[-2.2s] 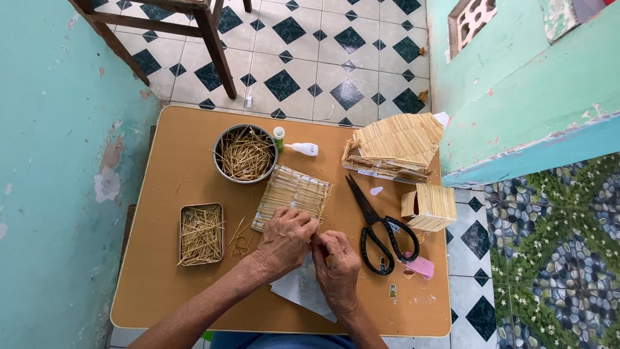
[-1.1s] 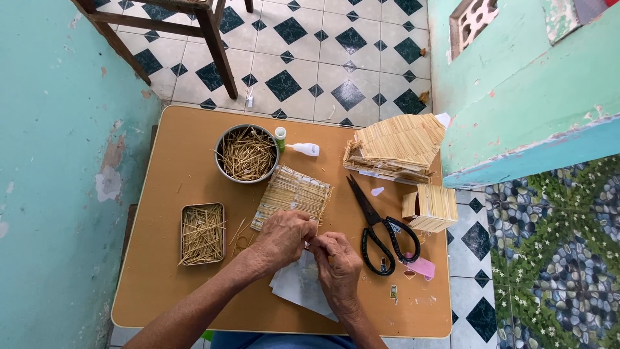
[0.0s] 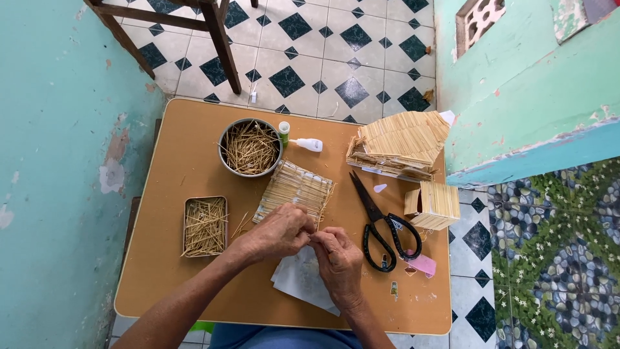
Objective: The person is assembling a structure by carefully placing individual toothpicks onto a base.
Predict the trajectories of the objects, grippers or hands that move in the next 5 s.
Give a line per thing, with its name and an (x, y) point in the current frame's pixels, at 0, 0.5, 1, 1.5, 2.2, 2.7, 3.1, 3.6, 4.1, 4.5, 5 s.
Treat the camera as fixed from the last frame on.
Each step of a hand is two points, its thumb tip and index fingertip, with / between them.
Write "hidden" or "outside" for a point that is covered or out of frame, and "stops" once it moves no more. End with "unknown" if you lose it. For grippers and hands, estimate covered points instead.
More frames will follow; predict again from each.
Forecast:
single toothpick: hidden (308, 235) (304, 237) (296, 234) (300, 238) (310, 240) (321, 243) (313, 240) (313, 239) (317, 233) (314, 234)
left hand: (303, 234)/(309, 239) (298, 226)/(307, 230) (283, 236)/(296, 232) (276, 245)/(273, 242) (285, 248)/(296, 236) stops
right hand: (312, 239)/(312, 234) (308, 241)/(313, 234) (309, 242)/(313, 234) (301, 244)/(298, 232) (305, 243)/(303, 233) (312, 250)/(319, 240) (324, 248)/(331, 241) (319, 243)/(320, 245) (322, 244)/(321, 243) (322, 233)/(320, 238) (320, 234)/(320, 241)

